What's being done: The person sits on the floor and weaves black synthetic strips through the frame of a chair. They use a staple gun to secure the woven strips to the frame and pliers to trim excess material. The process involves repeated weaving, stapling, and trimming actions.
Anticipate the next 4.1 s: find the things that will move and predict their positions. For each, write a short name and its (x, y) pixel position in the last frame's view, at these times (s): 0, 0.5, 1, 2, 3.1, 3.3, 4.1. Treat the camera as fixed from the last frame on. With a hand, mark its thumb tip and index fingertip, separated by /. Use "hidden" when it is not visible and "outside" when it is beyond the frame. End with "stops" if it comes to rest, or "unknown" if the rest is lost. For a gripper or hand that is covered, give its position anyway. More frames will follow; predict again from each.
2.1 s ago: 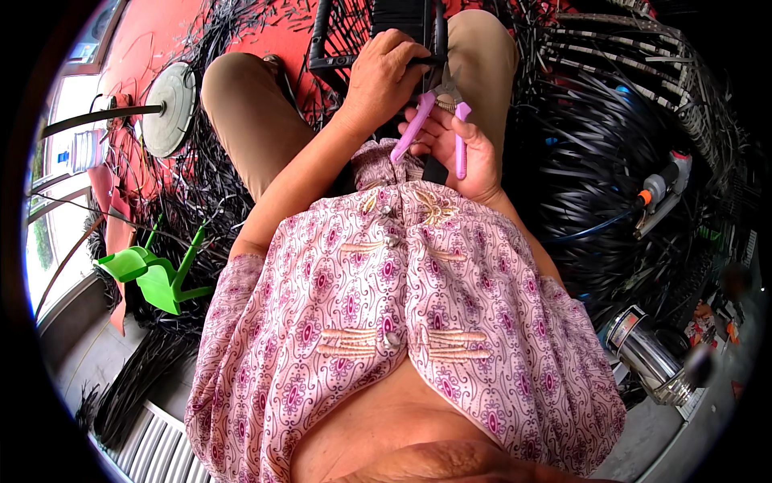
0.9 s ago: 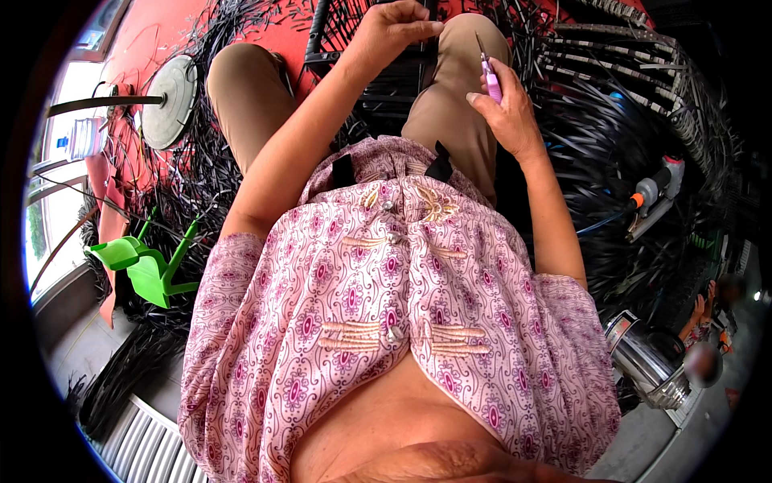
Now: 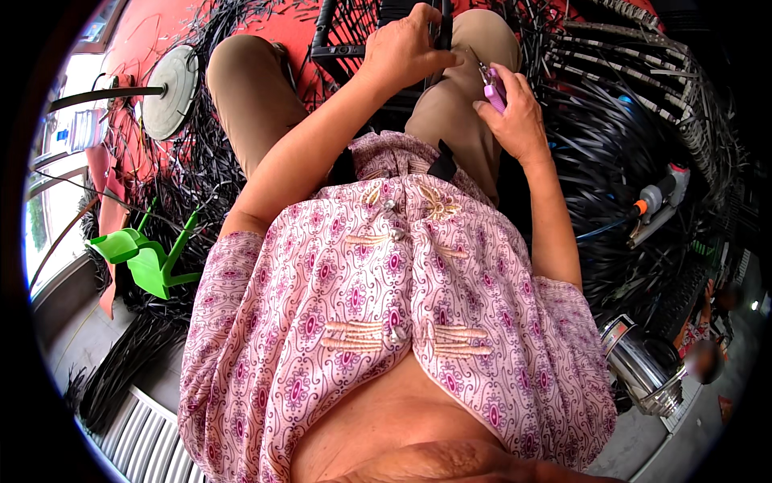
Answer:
pink-handled cutting pliers: (492, 87) (491, 84) (483, 76) (482, 67) (678, 231) (670, 238) (634, 266)
black woven chair frame: (376, 30) (377, 31) (377, 24) (376, 14) (381, 17) stops
left hand: (456, 64)/(431, 20) (453, 54)/(442, 14) (450, 27)/(444, 23) (436, 40)/(431, 39) (439, 63)/(430, 46) (439, 64)/(435, 48) (430, 62)/(439, 37)
right hand: (479, 104)/(495, 66) (479, 102)/(493, 64) (483, 91)/(488, 54) (489, 86)/(484, 49) (668, 213)/(688, 238) (662, 224)/(683, 255) (436, 66)/(449, 51)

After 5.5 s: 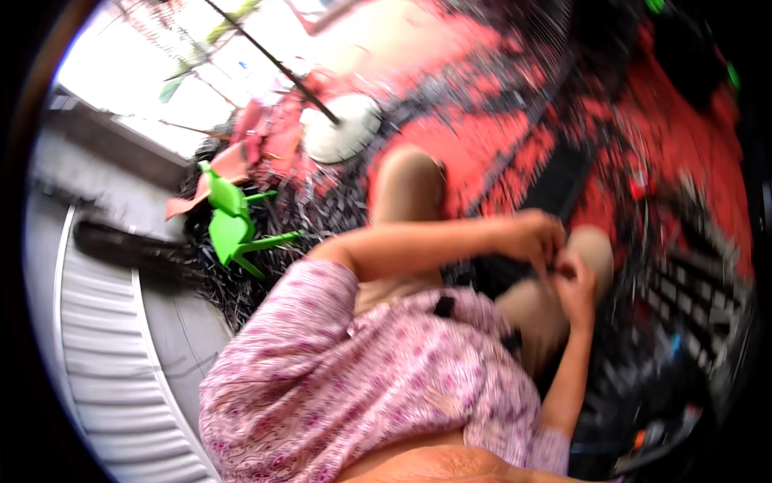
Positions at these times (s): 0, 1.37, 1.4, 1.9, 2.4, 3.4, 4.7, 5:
black woven chair frame: (543, 193) (518, 224) (518, 222) (527, 216) (518, 221) (515, 212) (519, 210) (522, 218)
black synthetic strip: hidden hidden hidden (496, 272) (531, 284) (549, 239) (539, 258) (540, 258)
left hand: (540, 273)/(560, 252) (631, 160)/(584, 137) (631, 160)/(584, 137) (612, 160)/(590, 143) (549, 239)/(526, 221) (545, 253)/(551, 231) (543, 254)/(558, 235) (547, 254)/(556, 239)
right hand: (551, 273)/(557, 260) (507, 261)/(511, 265) (505, 261)/(509, 265) (506, 263)/(503, 264) (526, 286)/(513, 294) (601, 222)/(583, 205) (549, 201)/(549, 206) (556, 195)/(555, 199)

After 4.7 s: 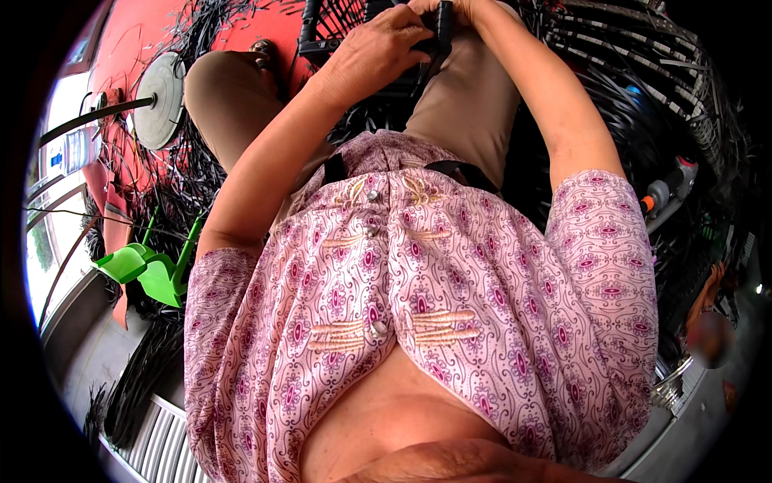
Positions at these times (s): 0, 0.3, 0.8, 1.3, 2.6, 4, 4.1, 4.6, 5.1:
black woven chair frame: (368, 30) (380, 37) (385, 60) (374, 64) (382, 64) (372, 57) (374, 63) (378, 59) (372, 61)
black synthetic strip: (429, 66) (432, 66) (437, 69) (438, 77) (437, 64) (425, 17) (431, 17) (405, 77) (390, 58)
left hand: (428, 58)/(434, 31) (435, 57)/(436, 36) (452, 51)/(424, 56) outside/(420, 43) (444, 41)/(430, 39) (426, 51)/(421, 29) (424, 50)/(413, 29) outside/(416, 33) outside/(427, 30)
right hand: (406, 6)/(409, 11) outside/(414, 3) (440, 82)/(447, 65) (431, 30)/(438, 24) (449, 66)/(450, 53) outside outside (419, 74)/(407, 63) (397, 51)/(398, 46)

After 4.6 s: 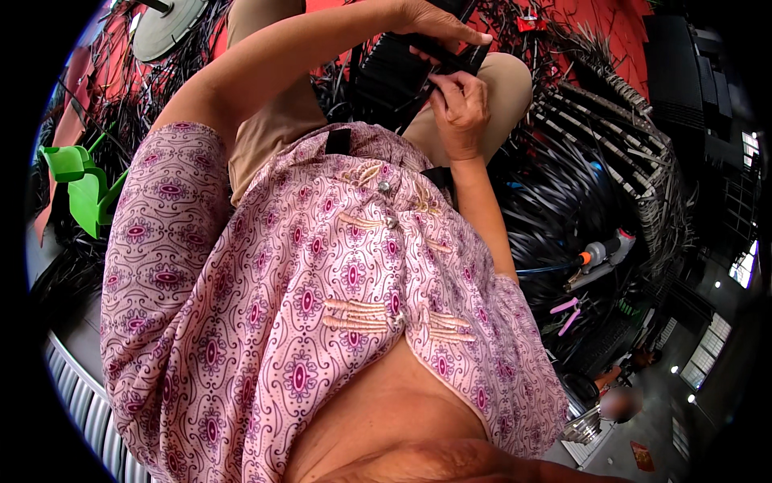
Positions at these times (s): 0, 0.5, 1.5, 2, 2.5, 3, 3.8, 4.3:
grey pneumatic staple gun: (606, 254) (606, 254) (606, 254) (607, 246) (615, 262) (650, 239) (524, 78) (521, 78)
black woven chair frame: (410, 63) (403, 62) (426, 56) (445, 15) (442, 19) (437, 21) stops
black synthetic strip: (427, 87) (431, 65) (465, 61) outside outside outside outside outside
left hand: (491, 40)/(452, 57) (490, 28)/(461, 58) (453, 55)/(439, 52) outside outside outside outside outside
right hand: (438, 90)/(436, 76) (439, 62)/(442, 58) (571, 112)/(589, 114) (598, 237)/(612, 257) (609, 254)/(614, 256) (611, 219)/(631, 224) (503, 118)/(549, 86) (503, 115)/(541, 85)

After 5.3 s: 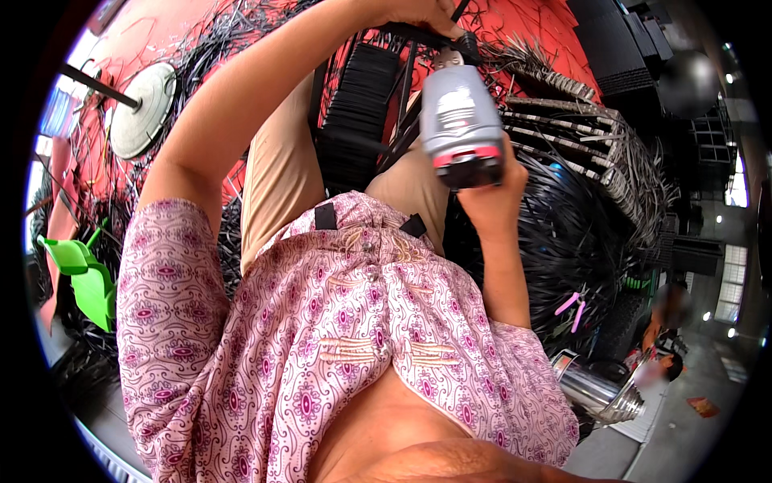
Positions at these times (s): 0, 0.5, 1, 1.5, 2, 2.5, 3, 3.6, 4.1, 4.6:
pink-handled cutting pliers: (573, 309) (573, 309) (569, 303) (596, 305) (595, 308) (628, 326) (406, 162) (441, 156) (427, 128) (430, 129)
grey pneumatic staple gun: (461, 123) (591, 234) (576, 242) stops
black woven chair frame: (374, 91) (402, 94) (381, 96) (373, 90) stops
black synthetic strip: (461, 10) (433, 51) (410, 89) (390, 125) (387, 124) (389, 122) (393, 121) (389, 124) (386, 128) (379, 118)
left hand: (454, 33)/(433, 27) (416, 49)/(419, 34) (387, 105)/(384, 95) (385, 154)/(396, 142) (384, 154)/(392, 142) (385, 151)/(393, 140) (386, 132)/(393, 142) (384, 140)/(389, 137) (385, 133)/(389, 125) (368, 109)/(376, 109)
right hand: (452, 157)/(478, 133) (583, 217)/(601, 213) (572, 294)/(578, 301) (599, 303)/(602, 311) (598, 306)/(591, 307) (626, 328)/(624, 322) (420, 193)/(410, 173) (428, 186)/(419, 143) (434, 148)/(439, 110) (439, 143)/(446, 109)

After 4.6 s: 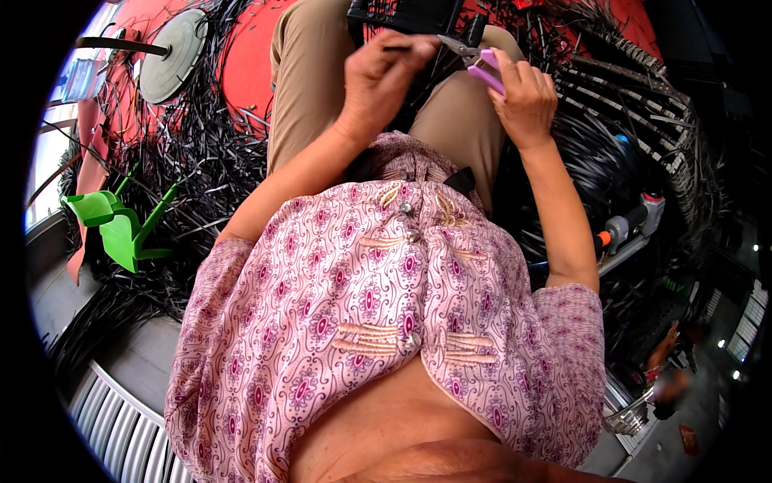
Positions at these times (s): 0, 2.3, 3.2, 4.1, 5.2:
pink-handled cutting pliers: (482, 63) (621, 275) stops
black woven chair frame: (413, 22) (426, 35) (432, 39) (433, 40) (422, 68)
black synthetic strip: (422, 48) (526, 104) (475, 44) (462, 40) (456, 90)
left hand: (408, 37)/(419, 37) (447, 77)/(441, 59) (463, 83)/(449, 60) (456, 75)/(458, 54) (473, 82)/(446, 80)
right hand: (495, 85)/(504, 48) (538, 75)/(504, 96) outside/(481, 0) (452, 10)/(455, 18) (465, 108)/(470, 95)

